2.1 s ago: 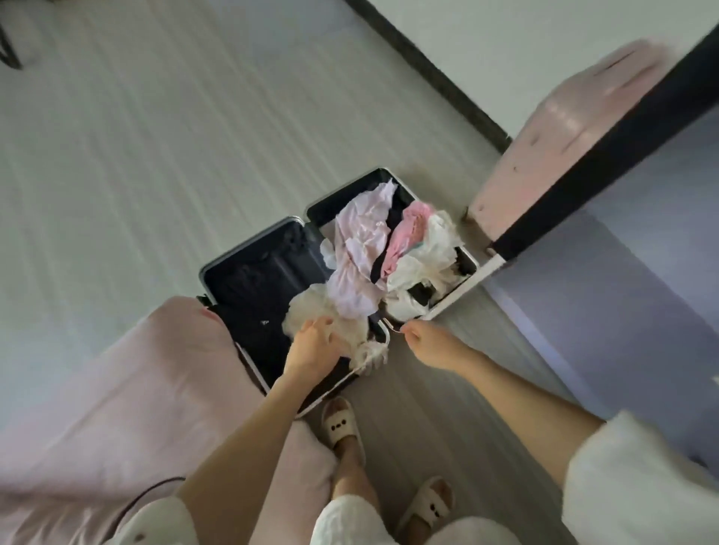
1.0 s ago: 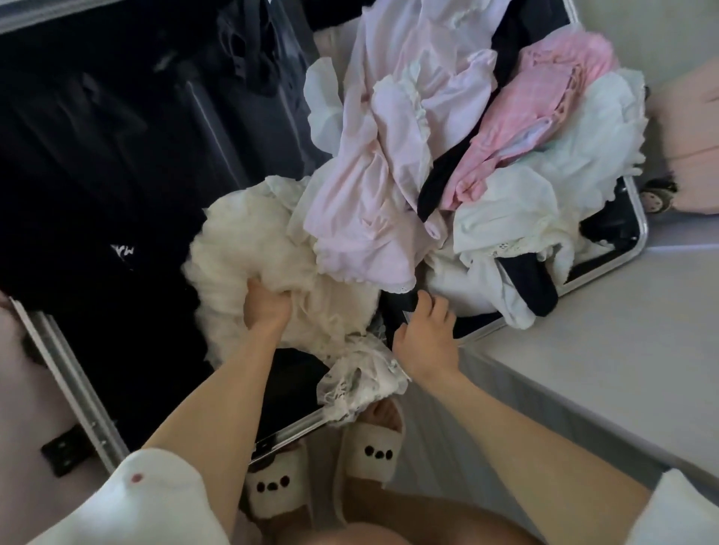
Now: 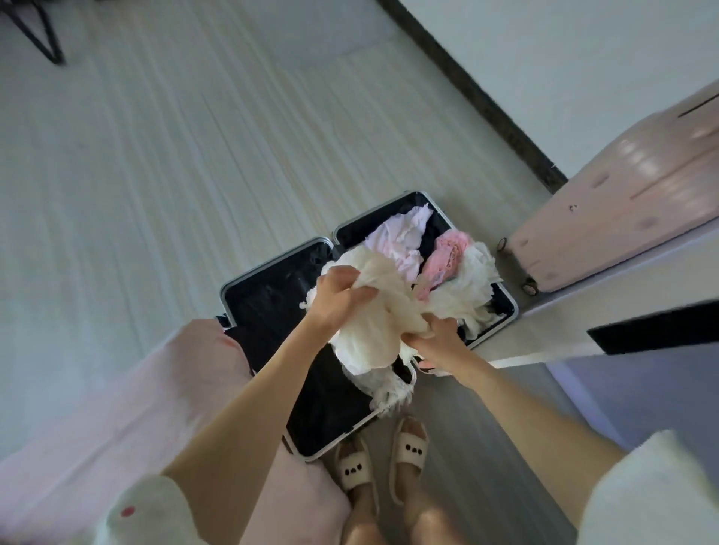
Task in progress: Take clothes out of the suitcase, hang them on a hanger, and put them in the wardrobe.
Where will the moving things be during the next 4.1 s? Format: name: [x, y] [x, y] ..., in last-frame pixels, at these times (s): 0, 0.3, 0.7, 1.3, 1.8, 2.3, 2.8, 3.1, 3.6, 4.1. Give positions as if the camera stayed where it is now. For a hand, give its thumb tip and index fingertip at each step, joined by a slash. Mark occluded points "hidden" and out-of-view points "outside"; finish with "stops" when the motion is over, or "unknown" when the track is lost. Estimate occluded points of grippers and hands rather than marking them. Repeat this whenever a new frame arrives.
cream white lace dress: [371, 320] [419, 374] outside hidden hidden outside outside outside outside outside
left hand: [378, 290]/[372, 284] [415, 295]/[416, 305] outside unknown
right hand: [403, 336]/[408, 321] [445, 396]/[442, 379] outside unknown

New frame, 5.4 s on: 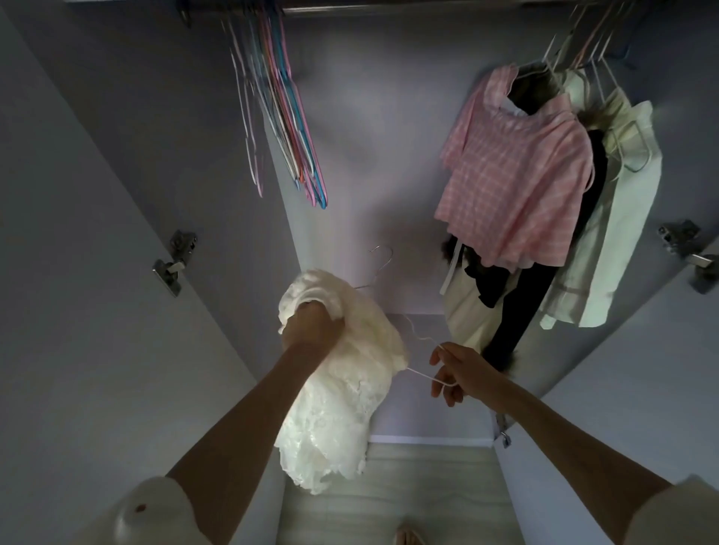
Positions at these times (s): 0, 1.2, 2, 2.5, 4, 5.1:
cream white lace dress: [339, 376] [353, 391] [382, 377] [368, 367] [405, 386] [361, 361]
white wire hanger: [399, 320] [373, 296] [317, 286] [324, 253] [397, 276] [352, 263]
left hand: [339, 315]/[320, 311] [364, 327]/[327, 304] [369, 285]/[364, 286] [341, 275]/[330, 274] [384, 299]/[401, 302] [379, 303]/[356, 290]
right hand: [439, 352]/[433, 366] [450, 355]/[449, 369] [419, 350]/[412, 356] [413, 322]/[403, 322] [463, 337]/[448, 324] [454, 324]/[442, 339]

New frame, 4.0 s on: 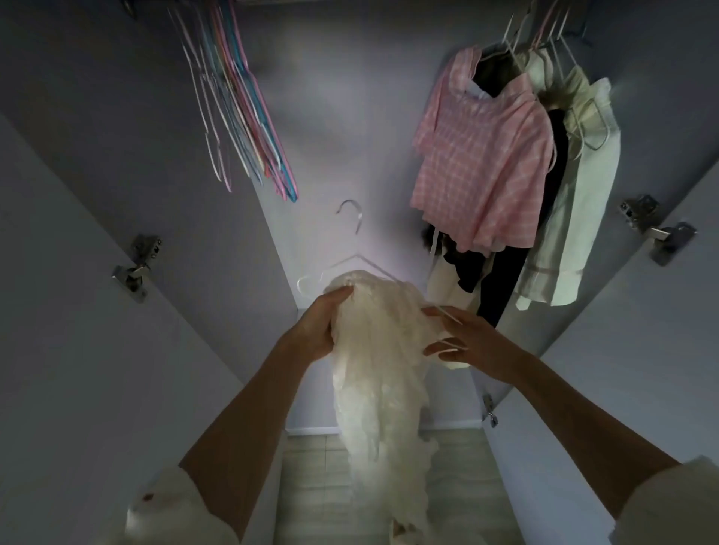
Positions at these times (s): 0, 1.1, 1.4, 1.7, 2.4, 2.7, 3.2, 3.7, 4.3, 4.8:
cream white lace dress: [380, 376] [337, 354] [344, 352] [347, 372] [348, 345] [347, 349] [358, 354] [363, 352] [363, 355] [344, 352]
white wire hanger: [362, 267] [316, 258] [329, 252] [331, 273] [356, 233] [345, 247] [361, 252] [360, 250] [365, 247] [357, 246]
left hand: [355, 290]/[372, 293] [352, 295]/[329, 284] [368, 300]/[348, 298] [359, 297]/[326, 278] [350, 312]/[354, 313] [342, 259]/[352, 265] [329, 260]/[316, 269] [331, 285]/[347, 302] [344, 289]/[358, 308] [323, 240]/[317, 267]
right hand: [435, 323]/[420, 311] [425, 311]/[413, 327] [430, 314]/[417, 329] [428, 321]/[419, 334] [430, 291]/[428, 307] [440, 315]/[430, 328] [454, 299]/[446, 314] [454, 298]/[446, 311] [464, 295]/[453, 310] [456, 298]/[455, 317]

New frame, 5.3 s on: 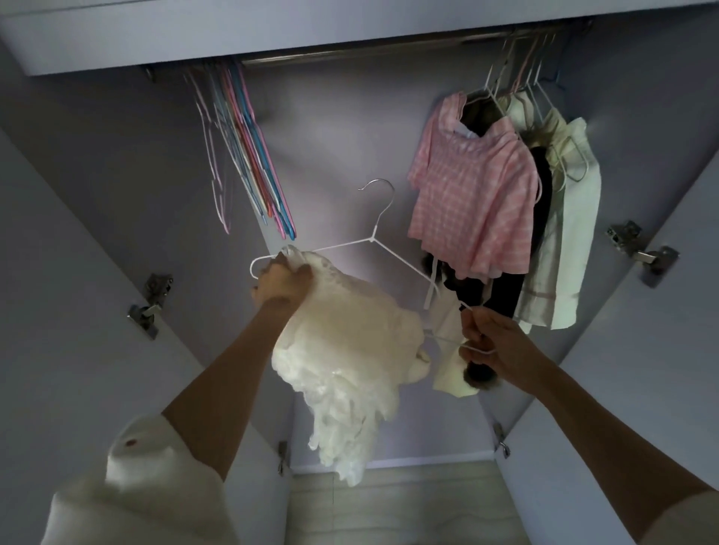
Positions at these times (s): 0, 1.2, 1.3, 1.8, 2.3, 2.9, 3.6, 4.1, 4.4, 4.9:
cream white lace dress: [348, 348] [416, 358] [422, 359] [438, 284] [428, 217] [448, 226] [432, 193] stops
white wire hanger: [371, 261] [417, 251] [428, 248] [456, 154] [474, 108] [486, 122] stops
left hand: [300, 265]/[285, 260] [370, 257]/[362, 245] [374, 253]/[367, 240] [397, 165]/[392, 119] [422, 82]/outside [407, 109]/[419, 14] [322, 432]/[303, 389] outside outside outside
right hand: [471, 310]/[464, 329] [521, 286]/[521, 308] [524, 286]/[521, 306] [524, 210]/[509, 215] [500, 139]/[491, 143] [505, 167]/[519, 158] [378, 423]/[363, 404] outside outside outside

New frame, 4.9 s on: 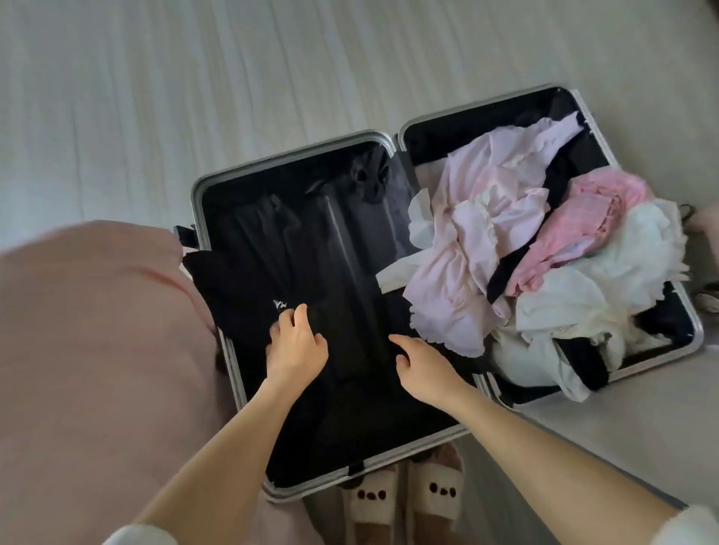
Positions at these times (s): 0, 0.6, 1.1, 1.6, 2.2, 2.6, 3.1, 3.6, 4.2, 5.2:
black butterfly print T-shirt: [256, 309] [252, 305] [454, 506] hidden hidden hidden hidden hidden hidden hidden
left hand: [317, 332]/[299, 299] [289, 284]/[289, 278] [346, 246]/[397, 260] unknown
right hand: [398, 351]/[389, 328] [382, 342]/[374, 331] [470, 435]/[504, 252] unknown

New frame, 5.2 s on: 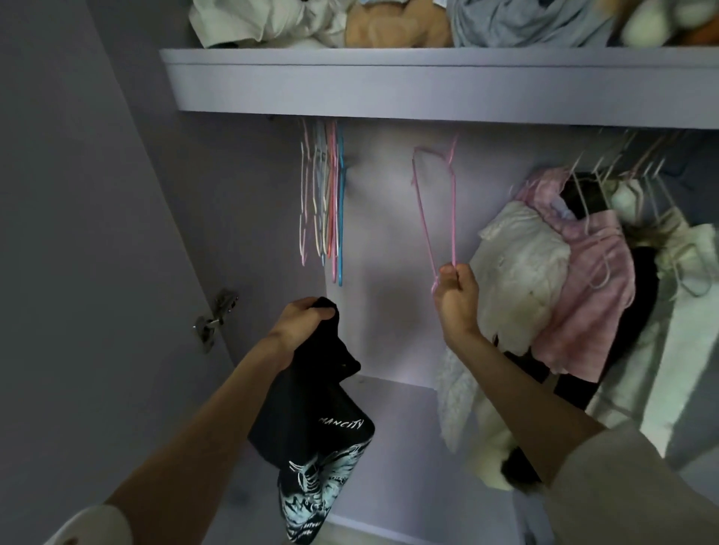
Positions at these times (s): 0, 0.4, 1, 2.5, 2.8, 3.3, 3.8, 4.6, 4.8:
black butterfly print T-shirt: [315, 421] [366, 454] [434, 477] [400, 394] [398, 381] [407, 414] [381, 421] [446, 430] [470, 387]
pink plastic hanger: [438, 208] [426, 294] [476, 356] [447, 300] [451, 303] [420, 317] [419, 295] [417, 307] [458, 239]
left hand: [334, 310]/[335, 306] [397, 345]/[388, 359] [433, 370]/[437, 381] [293, 294]/[300, 298] [299, 285]/[298, 286] [355, 269]/[354, 254] [349, 288]/[345, 283] [377, 327]/[381, 300] [413, 291]/[404, 256]
right hand: [443, 271]/[436, 273] [469, 378]/[480, 415] [520, 355]/[510, 360] [481, 286]/[480, 293] [493, 297]/[492, 303] [428, 297]/[426, 310] [451, 303]/[451, 302] [507, 354]/[507, 349] [507, 307]/[508, 313]

